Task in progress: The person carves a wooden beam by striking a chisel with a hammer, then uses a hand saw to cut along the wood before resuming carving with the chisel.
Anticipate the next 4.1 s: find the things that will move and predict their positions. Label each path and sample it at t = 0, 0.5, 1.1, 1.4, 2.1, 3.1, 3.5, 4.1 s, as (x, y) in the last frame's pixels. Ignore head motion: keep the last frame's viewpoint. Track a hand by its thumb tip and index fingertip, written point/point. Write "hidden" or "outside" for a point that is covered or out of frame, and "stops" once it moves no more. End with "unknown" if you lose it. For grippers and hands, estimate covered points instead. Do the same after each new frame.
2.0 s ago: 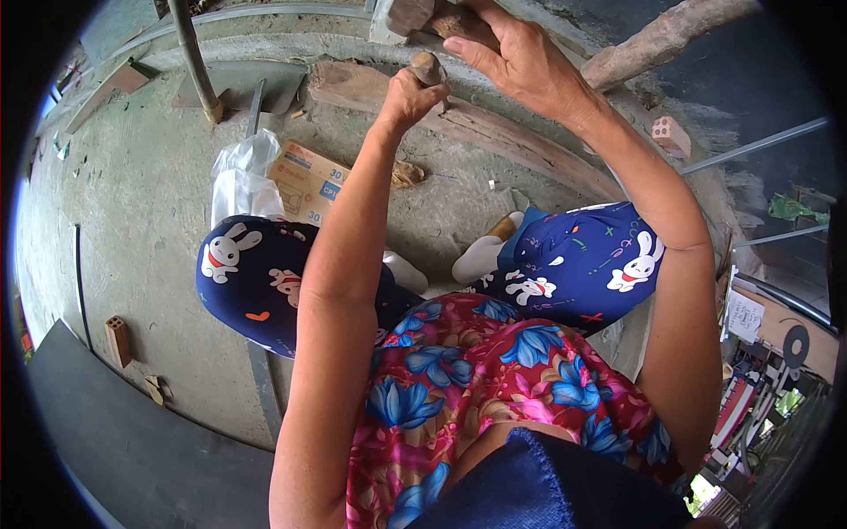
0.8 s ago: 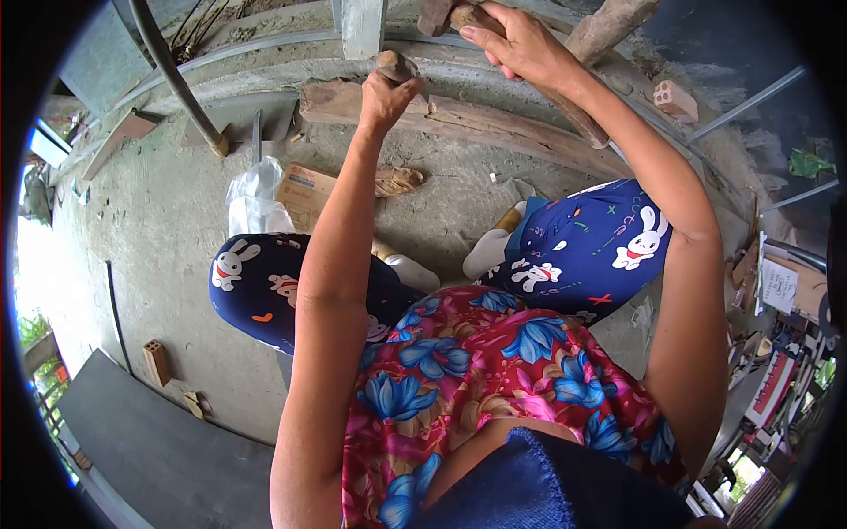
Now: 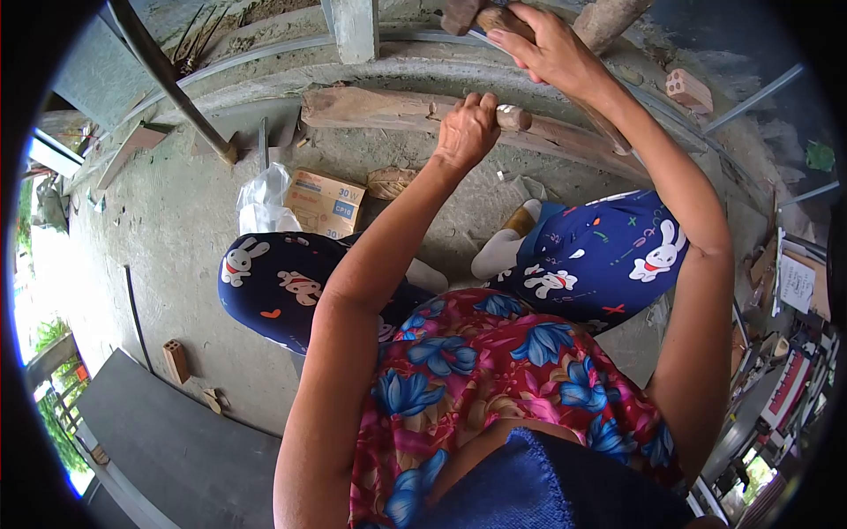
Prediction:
wooden-handled hammer: (503, 24) (518, 39) (538, 42) (554, 56) (608, 97) (613, 104) (609, 104) (612, 116)
wooden-handled chisel: (483, 115) (484, 111) (483, 103) (481, 98) (484, 99) (485, 98) (484, 98) (479, 89)
left hand: (492, 125)/(489, 103) (492, 112)/(490, 103) (491, 107)/(485, 97) (492, 105)/(485, 90) (496, 109)/(488, 92) (496, 105)/(488, 89) (496, 104)/(489, 86) (489, 95)/(481, 83)
right hand: (492, 30)/(510, 33) (505, 50)/(512, 44) (519, 50)/(527, 46) (542, 55)/(544, 63) (603, 95)/(586, 86) (612, 100)/(595, 93) (607, 99)/(592, 93) (612, 107)/(599, 96)

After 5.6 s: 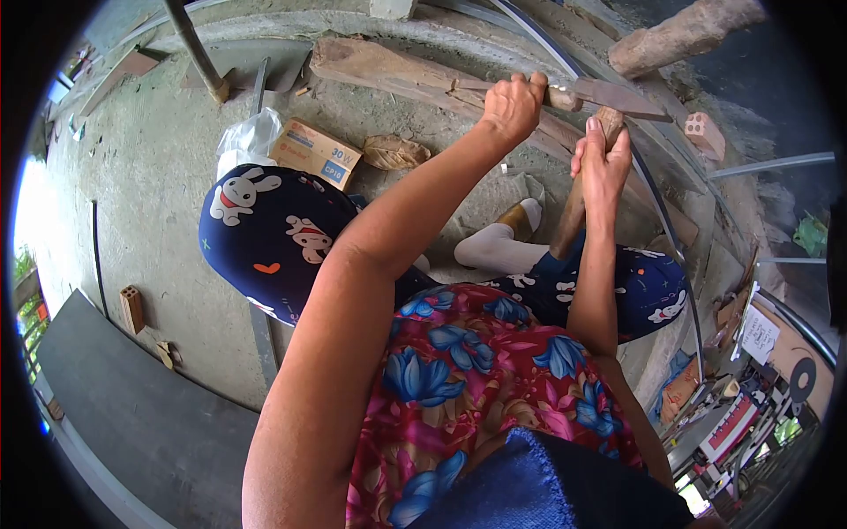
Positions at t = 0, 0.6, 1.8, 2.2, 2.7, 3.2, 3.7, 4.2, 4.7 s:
wooden-handled hammer: (606, 127) (637, 142) (646, 143) (644, 140) (614, 134) (628, 135) (643, 137) (607, 131) (640, 135)
left hand: (533, 94)/(534, 84) (534, 98)/(537, 89) (540, 101)/(537, 84) (536, 101)/(534, 82) (538, 100)/(536, 82) (540, 101)/(540, 89) (537, 102)/(533, 83) (534, 98)/(536, 92) (523, 81)/(520, 73)
right hand: (593, 119)/(591, 125) (631, 131)/(621, 131) (645, 133)/(633, 141) (642, 130)/(628, 138) (608, 127)/(600, 135) (625, 126)/(612, 133) (642, 127)/(623, 128) (598, 121)/(593, 129) (638, 127)/(623, 132)

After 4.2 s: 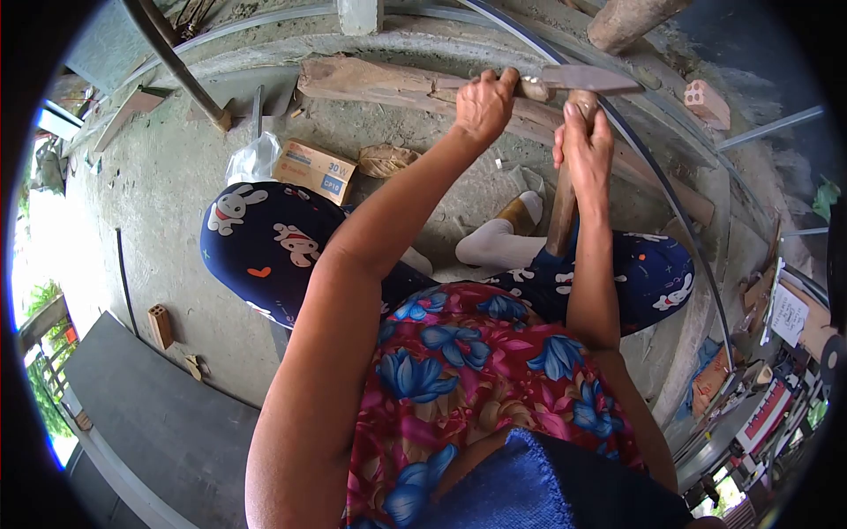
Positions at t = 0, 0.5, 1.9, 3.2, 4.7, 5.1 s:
wooden-handled hammer: (581, 108) (614, 105) (599, 97) (474, 11) (581, 58) (595, 77)
wooden-handled chisel: (498, 87) (485, 74) (368, 42) (372, 51) (489, 92) (474, 83)
left hand: (508, 88)/(510, 81) (494, 72)/(490, 65) (397, 39)/(393, 48) (393, 49)/(385, 51) (501, 91)/(498, 85) (489, 90)/(482, 70)
right hand: (567, 99)/(567, 109) (608, 96)/(596, 106) (590, 90)/(579, 101) (445, 12)/(462, 21) (571, 50)/(562, 58) (589, 69)/(574, 73)

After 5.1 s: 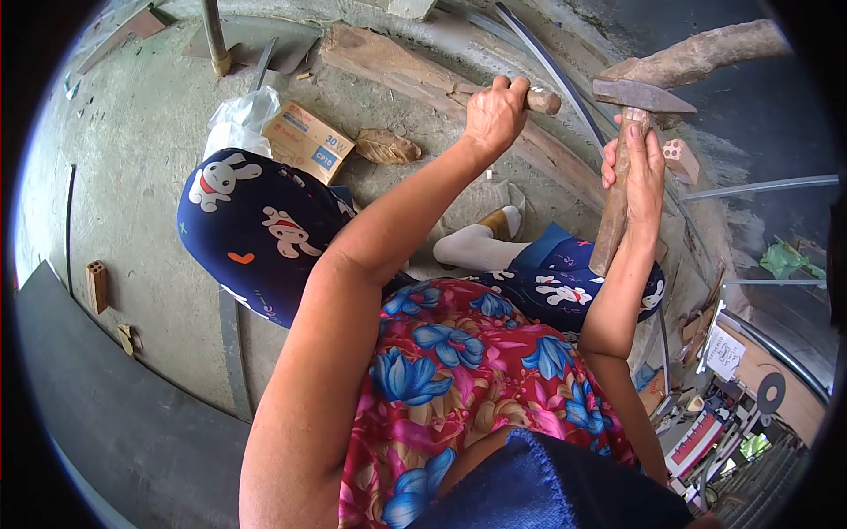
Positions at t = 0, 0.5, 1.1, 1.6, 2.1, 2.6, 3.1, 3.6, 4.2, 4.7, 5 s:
wooden-handled hammer: (634, 128) (621, 125) (634, 125) (618, 126) (619, 127) (606, 122) (588, 123) (628, 132) (616, 131) (581, 41) (512, 21)
wooden-handled chisel: (510, 97) (507, 94) (511, 88) (516, 95) (513, 91) (508, 83) (515, 93) (522, 108) (509, 88) (470, 50) (472, 51)
left hand: (521, 106)/(521, 88) (522, 99)/(520, 89) (524, 96)/(520, 81) (533, 102)/(528, 85) (526, 98)/(521, 83) (522, 90)/(514, 73) (528, 97)/(525, 87) (533, 112)/(536, 106) (526, 97)/(520, 80) (490, 66)/(473, 44) (490, 68)/(475, 47)
right hand: (635, 122)/(615, 118) (621, 122)/(604, 116) (630, 115)/(621, 110) (612, 116)/(604, 112) (614, 121)/(604, 111) (602, 114)/(596, 105) (577, 114)/(577, 118) (625, 123)/(612, 120) (613, 122)/(601, 118) (562, 24)/(557, 34) (503, 19)/(522, 23)

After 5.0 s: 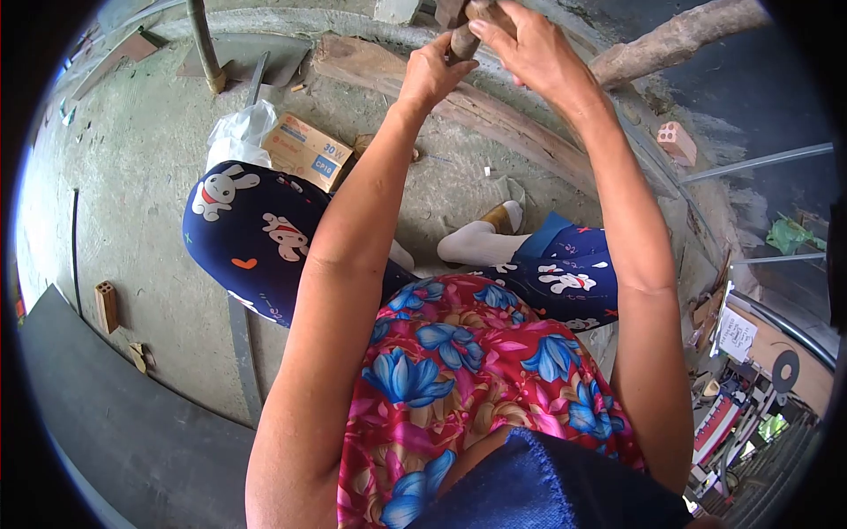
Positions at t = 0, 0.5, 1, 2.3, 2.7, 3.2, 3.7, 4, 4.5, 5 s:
wooden-handled hammer: (490, 16) (522, 43) (631, 127) (568, 134) stops
wooden-handled chisel: (458, 50) (449, 49) (462, 34) outside outside outside outside outside outside (449, 21)
left hand: (476, 65)/(460, 46) (468, 61)/(453, 43) (484, 53)/(470, 40) (352, 12)/outside (351, 16)/outside (354, 16)/outside (349, 15)/outside (352, 18)/outside (376, 23)/outside (469, 40)/(447, 28)
right hand: (480, 15)/(500, 17) (507, 45)/(514, 57) (630, 120)/(615, 125) (566, 147)/(564, 143) (568, 151)/(567, 146) (567, 150)/(565, 145) (568, 151)/(566, 145) (567, 150)/(566, 146) (566, 150)/(569, 149) (565, 155)/(569, 160)

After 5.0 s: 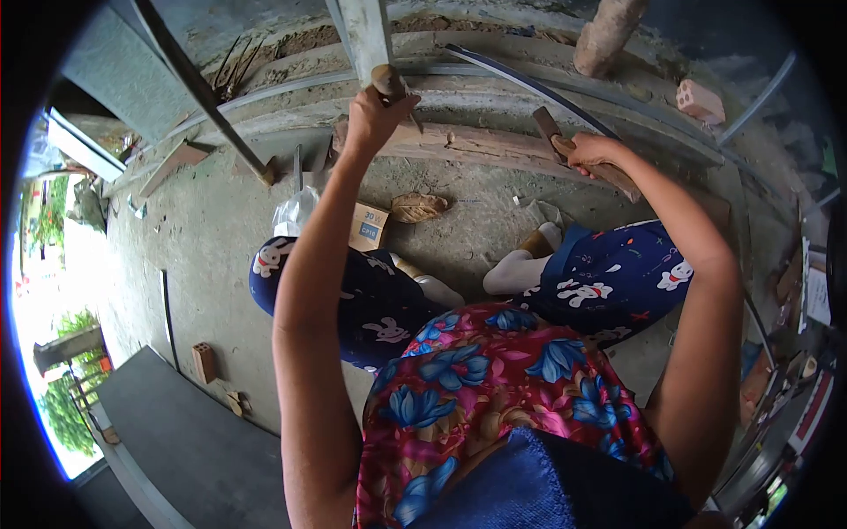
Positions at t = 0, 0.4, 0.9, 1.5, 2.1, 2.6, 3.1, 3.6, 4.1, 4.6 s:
wooden-handled hammer: (565, 147) (568, 149) (568, 150) (549, 54) (503, 53) (530, 90) (527, 86) (532, 86) (512, 73) (443, 91)
wooden-handled chisel: (394, 93) (417, 112) (429, 118) (445, 102) (445, 102) (407, 90) (429, 98) (428, 103) (425, 105) (421, 117)
left hand: (416, 102)/(398, 98) (442, 114)/(429, 106) (450, 121)/(436, 119) (463, 111)/(445, 102) (463, 110)/(446, 103) (428, 94)/(407, 97) (451, 103)/(433, 102) (449, 110)/(434, 109) (445, 113)/(429, 111) (439, 119)/(430, 119)
right hand: (570, 163)/(577, 167) (571, 164)/(575, 163) (572, 164)/(576, 159) (530, 68)/(529, 56) (485, 74)/(499, 61) (520, 105)/(530, 99) (515, 102)/(527, 103) (521, 101)/(531, 103) (501, 95)/(514, 96) (431, 108)/(447, 102)

